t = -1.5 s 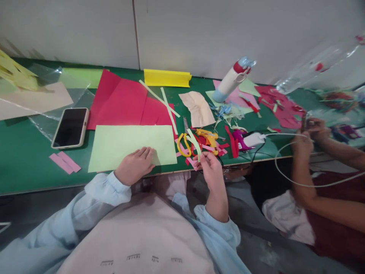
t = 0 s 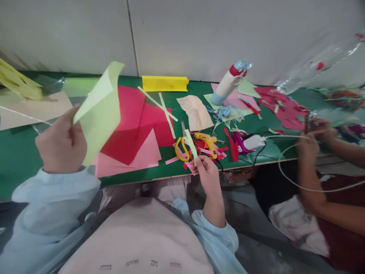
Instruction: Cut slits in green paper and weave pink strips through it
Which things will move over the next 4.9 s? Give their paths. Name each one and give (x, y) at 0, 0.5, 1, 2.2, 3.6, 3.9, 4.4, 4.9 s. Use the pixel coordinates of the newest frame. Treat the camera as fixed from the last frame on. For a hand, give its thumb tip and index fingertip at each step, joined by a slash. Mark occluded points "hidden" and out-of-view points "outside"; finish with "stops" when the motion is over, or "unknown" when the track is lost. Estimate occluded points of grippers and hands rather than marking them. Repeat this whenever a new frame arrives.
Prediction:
light green paper sheet: (102, 113) (116, 137) (117, 138) (122, 106) hidden (135, 152) (126, 143) (125, 146)
red paper sheet: (124, 133) (124, 133) hidden (91, 130) hidden (133, 173) (136, 160) (138, 163)
short folded green paper strip: (192, 145) (186, 146) (180, 144) (203, 148) (212, 158) (208, 154) (201, 149) (156, 149)
left hand: (78, 125)/(74, 105) (127, 152)/(134, 143) (132, 156)/(135, 140) (93, 131)/(90, 111) unknown
right hand: (196, 157)/(195, 163) (190, 156)/(189, 161) (184, 156)/(184, 160) (206, 161)/(204, 166) (216, 169)/(211, 174) (212, 163)/(209, 167) (205, 158)/(202, 163) (166, 167)/(163, 167)

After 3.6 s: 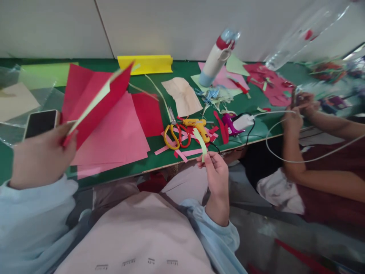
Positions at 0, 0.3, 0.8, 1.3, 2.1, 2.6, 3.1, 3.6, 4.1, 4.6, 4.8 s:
light green paper sheet: hidden (119, 146) (107, 138) (106, 141) stops
red paper sheet: hidden (121, 168) (123, 155) (125, 158) (129, 163) stops
short folded green paper strip: (201, 143) (197, 139) (189, 135) (141, 141) (132, 142) (127, 143) (119, 143) (120, 146) stops
pink paper strip: (181, 156) (181, 156) (181, 156) (181, 156) (180, 154) (177, 156) (157, 99) (157, 122) (155, 120) (159, 123) (159, 123)
pink paper strip: (161, 150) (161, 150) (161, 150) (161, 150) (161, 150) (161, 150) (161, 150) (160, 151) (156, 137) (154, 124) (154, 124)
right hand: (205, 154)/(202, 159) (202, 149)/(199, 153) (194, 144)/(192, 149) (154, 158)/(151, 159) (183, 159)/(183, 155) (182, 162)/(184, 155) (167, 114)/(172, 107) (157, 154)/(157, 154) (151, 148)/(155, 148) (177, 123)/(175, 123) (194, 137)/(193, 139)

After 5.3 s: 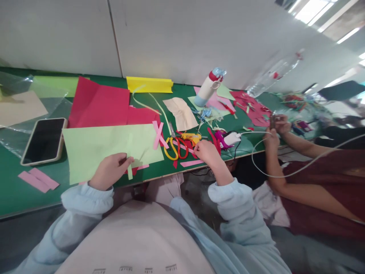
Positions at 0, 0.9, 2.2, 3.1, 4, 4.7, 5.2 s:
short folded green paper strip: (129, 156) (123, 157) (138, 161) (124, 140) (113, 145) stops
long green paper strip: (137, 102) (137, 102) (137, 102) (140, 106) (127, 149) (121, 169) (120, 178)
pink paper strip: (188, 149) (150, 116) (144, 131) stops
left hand: (133, 158)/(122, 167) (131, 157)/(132, 164) (133, 175)/(126, 189) (117, 149)/(107, 161) (115, 130)/(125, 133) (103, 139)/(109, 143) (119, 160)/(117, 170)
right hand: (196, 150)/(196, 154) (167, 127)/(163, 127) (146, 151)/(153, 157) (158, 114)/(160, 113) (144, 178)/(142, 177) (149, 188)/(142, 180) (107, 163)/(114, 150)

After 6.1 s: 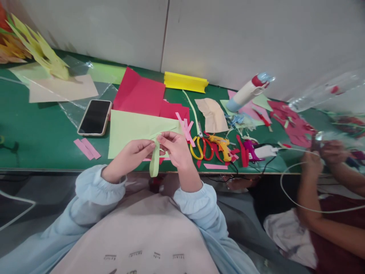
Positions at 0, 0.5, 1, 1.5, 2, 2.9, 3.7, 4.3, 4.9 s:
long green paper strip: (155, 159) (154, 161) (159, 153) (159, 152) (168, 143) (164, 144) (153, 141) stops
long green paper strip: (193, 110) (193, 110) (193, 110) (193, 110) (193, 110) (193, 110) (191, 103) (189, 106) (161, 145)
left hand: (160, 144)/(162, 151) (162, 144)/(160, 154) (165, 151)/(165, 158) (164, 153)/(164, 160) (163, 159)/(162, 166) (151, 147)/(146, 158) (139, 139)/(130, 151) (166, 150)/(164, 156) (162, 147)/(164, 157)
right hand: (156, 136)/(159, 137) (156, 133)/(160, 137) (165, 128)/(168, 132) (167, 128)/(170, 131) (179, 124)/(181, 129) (179, 135)/(181, 138) (196, 114)/(197, 115) (190, 110)/(188, 114) (162, 141)/(168, 145)

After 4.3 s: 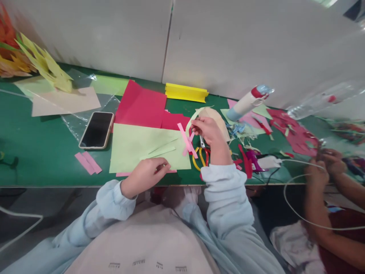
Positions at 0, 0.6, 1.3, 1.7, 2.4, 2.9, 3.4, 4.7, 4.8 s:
long green paper strip: (192, 119) (165, 163) (165, 176) (161, 174) (161, 169) (163, 176) (159, 172) stops
left hand: (169, 165)/(167, 170) (165, 163)/(167, 171) (157, 190)/(154, 197) (155, 181)/(157, 184) (160, 169)/(158, 174) (158, 179)/(157, 182) (155, 164)/(151, 167) (150, 160)/(147, 165) (147, 159)/(144, 163)
right hand: (192, 122)/(190, 126) (165, 155)/(170, 159) (185, 144)/(186, 148) (186, 146)/(186, 147) (156, 183)/(153, 181) (164, 171)/(165, 173) (166, 166)/(170, 171) (169, 168)/(170, 169) (170, 168)/(171, 169)

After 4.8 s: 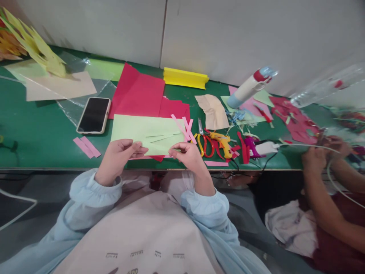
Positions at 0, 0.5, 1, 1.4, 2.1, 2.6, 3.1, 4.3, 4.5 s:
long green paper strip: (158, 151) (158, 151) (163, 150) (160, 161) (166, 153) (163, 149) (163, 149) (159, 147) (160, 147)
left hand: (144, 142)/(142, 146) (140, 142)/(139, 146) (145, 146)/(145, 152) (148, 148)/(147, 141) (166, 146)/(162, 148) (154, 145)/(150, 150) (149, 149)/(142, 155) (145, 151)/(142, 154) (145, 151)/(143, 154)
right hand: (168, 151)/(169, 153) (172, 148)/(175, 151) (175, 151)/(180, 154) (177, 155)/(181, 159) (164, 155)/(165, 157) (174, 151)/(175, 152) (176, 147)/(178, 150) (194, 142)/(193, 144) (191, 138)/(190, 138)

